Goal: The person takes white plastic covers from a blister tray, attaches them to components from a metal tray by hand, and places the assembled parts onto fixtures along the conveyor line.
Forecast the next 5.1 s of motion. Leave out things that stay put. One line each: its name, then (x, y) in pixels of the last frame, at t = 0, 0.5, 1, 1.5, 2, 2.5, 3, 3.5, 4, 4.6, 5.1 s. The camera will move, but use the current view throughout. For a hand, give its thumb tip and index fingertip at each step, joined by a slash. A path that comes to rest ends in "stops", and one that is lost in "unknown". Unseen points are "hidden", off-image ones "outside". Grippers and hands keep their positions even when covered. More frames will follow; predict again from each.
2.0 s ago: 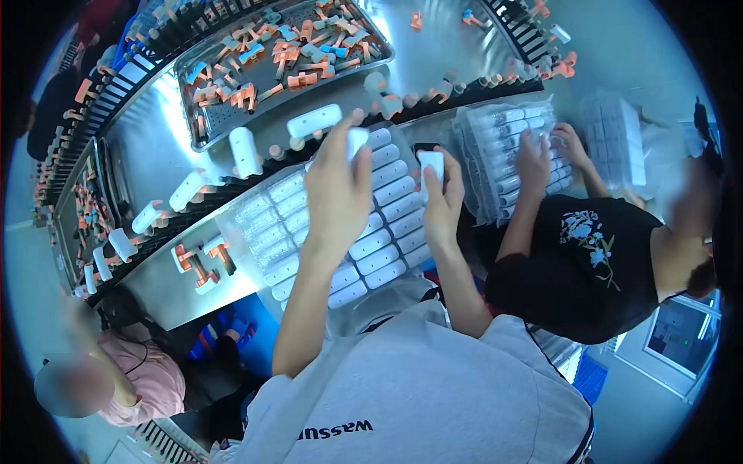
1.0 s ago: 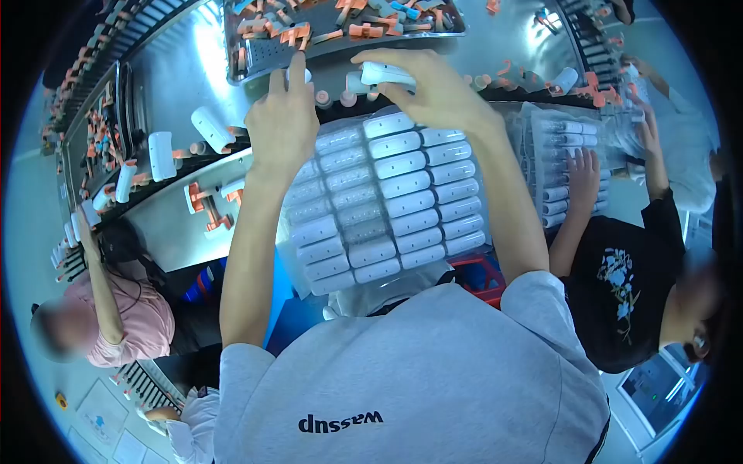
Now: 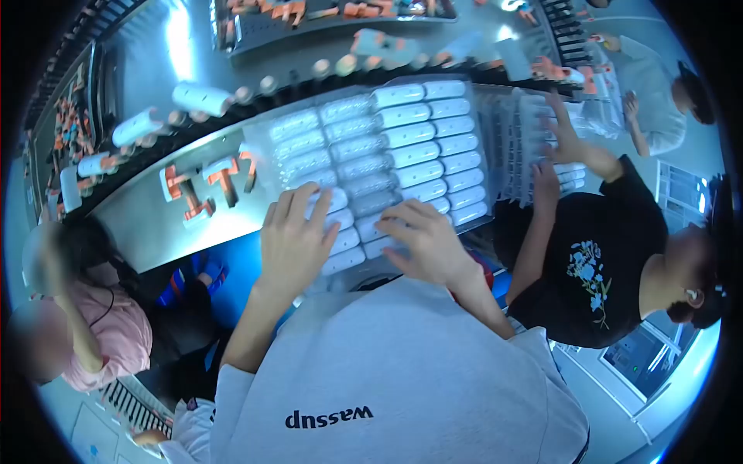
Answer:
white plastic cover: (316, 182) (324, 185) (165, 142) (117, 130) (67, 198) (67, 198) hidden hidden hidden hidden hidden
white plastic cover: (331, 202) (333, 208) (178, 153) (157, 204) (143, 253) (205, 234) (388, 225) (476, 203) (490, 156) (492, 115) (501, 115)
white plastic cover: (374, 227) (378, 232) (402, 212) (407, 94) (269, 54) (211, 78) (250, 67) hidden hidden hidden hidden
white plastic cover: (378, 247) (384, 252) (394, 238) (394, 124) (414, 161) (431, 195) (445, 224) (491, 198) (498, 195) (484, 189) (472, 179)
left hand: (334, 228)/(329, 196) (327, 236)/(325, 203) (148, 143)/(147, 124) (126, 124)/(110, 122) (149, 258)/(141, 237) (208, 239)/(205, 207) (389, 234)/(386, 199) (472, 212)/(472, 183) (488, 165)/(483, 141) (490, 119)/(493, 102) (499, 120)/(499, 103)
right hand: (394, 251)/(384, 228) (399, 263)/(379, 231) (405, 242)/(383, 191) (398, 97)/(409, 87) (229, 71)/(252, 48) (178, 144)/(156, 108) (446, 243)/(461, 212) (503, 217)/(515, 190) (512, 215)/(521, 188) (501, 205)/(504, 175) (489, 190)/(486, 165)

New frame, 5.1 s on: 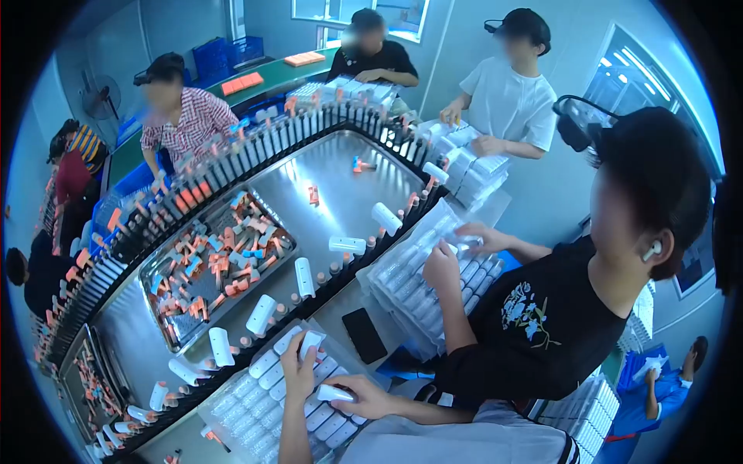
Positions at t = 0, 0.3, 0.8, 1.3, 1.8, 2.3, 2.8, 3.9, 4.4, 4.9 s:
white plastic cover: (310, 345) (308, 344) (304, 345) (306, 345) (294, 351) (247, 409) (242, 419) (239, 435) (230, 439) (245, 444)
white plastic cover: (336, 393) (331, 393) (328, 394) (327, 394) (326, 408) (340, 417) hidden (303, 440) (257, 427) (255, 430)
left hand: (314, 347)/(311, 332) (313, 348)/(310, 331) (310, 348)/(306, 333) (311, 348)/(306, 333) (300, 355)/(291, 335) (252, 415)/(245, 398) (246, 423)/(237, 409) (247, 440)/(234, 424) (236, 440)/(222, 425) (256, 449)/(240, 440)
right hand: (334, 403)/(325, 385) (330, 403)/(322, 384) (326, 404)/(318, 384) (326, 403)/(318, 384) (328, 415)/(315, 396) (339, 428)/(336, 408) (369, 443)/(380, 440) (299, 447)/(298, 430) (252, 433)/(253, 418) (260, 440)/(244, 419)

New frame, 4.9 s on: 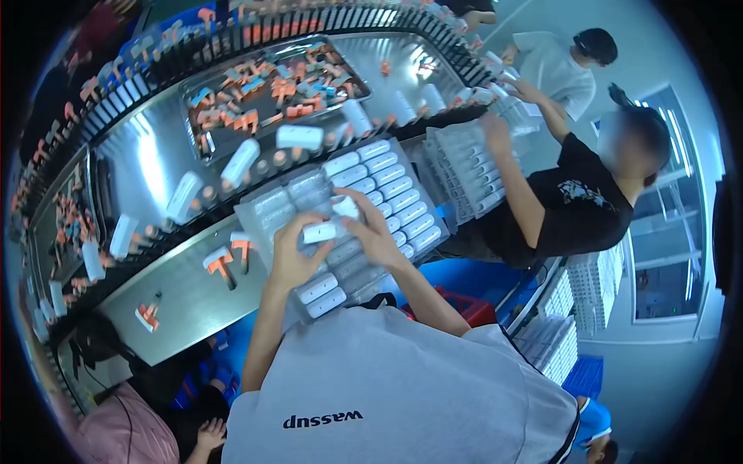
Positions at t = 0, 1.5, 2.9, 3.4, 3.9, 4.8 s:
white plastic cover: (320, 232) (349, 229) (361, 226) (361, 229) (361, 227) (355, 228)
white plastic cover: (346, 209) (367, 224) (380, 223) (380, 225) stops
pair of white plastic covers: (322, 295) (329, 286) (296, 219) stops
left hand: (330, 241)/(320, 223) (334, 303)/(328, 274) (277, 205)/(306, 189) (284, 201)/(302, 183) stops
right hand: (346, 223)/(339, 193) (381, 203)/(346, 204) (392, 204)/(362, 198) (392, 207)/(362, 201) (389, 206)/(360, 201) (385, 206)/(355, 202)

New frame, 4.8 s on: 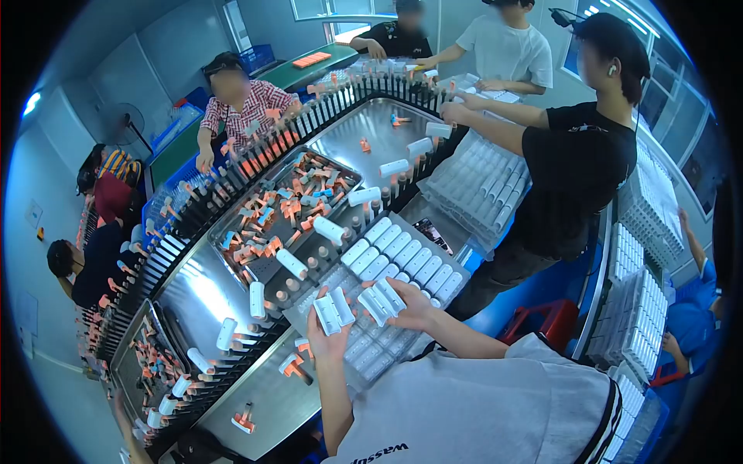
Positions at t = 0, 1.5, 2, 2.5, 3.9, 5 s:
white plastic cover: (374, 306) (376, 307) (364, 330) (363, 378) (376, 308) (375, 307)
white plastic cover: (389, 298) (390, 297) (377, 324) (370, 367) (389, 299) (388, 298)
left hand: (311, 307)/(324, 288) (347, 329)/(325, 292) (338, 338)/(326, 292) (329, 326)/(324, 290) (314, 307)/(328, 290) (312, 307)/(327, 290)
right hand: (390, 279)/(365, 286) (388, 278)/(364, 288) (381, 314)/(353, 322) (362, 372)/(341, 366) (391, 279)/(367, 287) (390, 278)/(365, 287)

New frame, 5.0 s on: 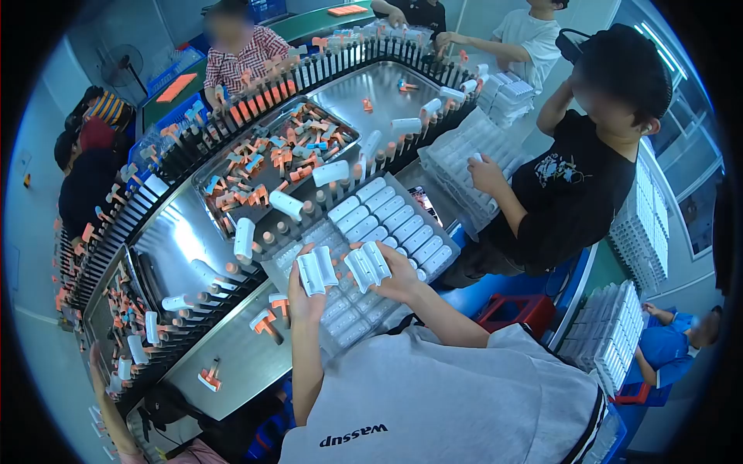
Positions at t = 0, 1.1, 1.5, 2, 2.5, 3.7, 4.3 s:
white plastic cover: (360, 270) (359, 272) (358, 273) (357, 272) (357, 271) (356, 271) (411, 339)
white plastic cover: (375, 262) (373, 265) (373, 265) (371, 264) (373, 264) (366, 266) (404, 327)
pair of white plastic covers: (317, 270) (315, 274) (315, 273) (314, 272) (313, 272) (300, 306) (283, 296)
right hand: (380, 241)/(352, 247) (378, 243)/(350, 248) (377, 243)/(350, 248) (376, 243)/(350, 249) (375, 245)/(352, 248) (362, 254)/(342, 257) (412, 350)/(394, 331)

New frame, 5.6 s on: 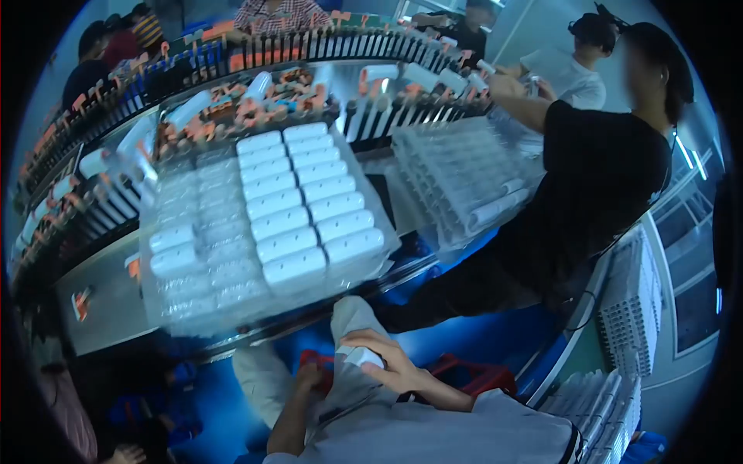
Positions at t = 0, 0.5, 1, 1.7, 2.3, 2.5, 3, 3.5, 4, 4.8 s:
white plastic cover: (358, 358) (377, 327) (410, 272) (397, 353) (369, 376) (356, 396) (405, 360) (347, 351) (299, 203) (300, 206)
white plastic cover: (369, 357) (390, 326) (425, 270) (407, 359) (379, 377) (365, 400) (416, 358) (357, 351) (313, 200) (313, 206)

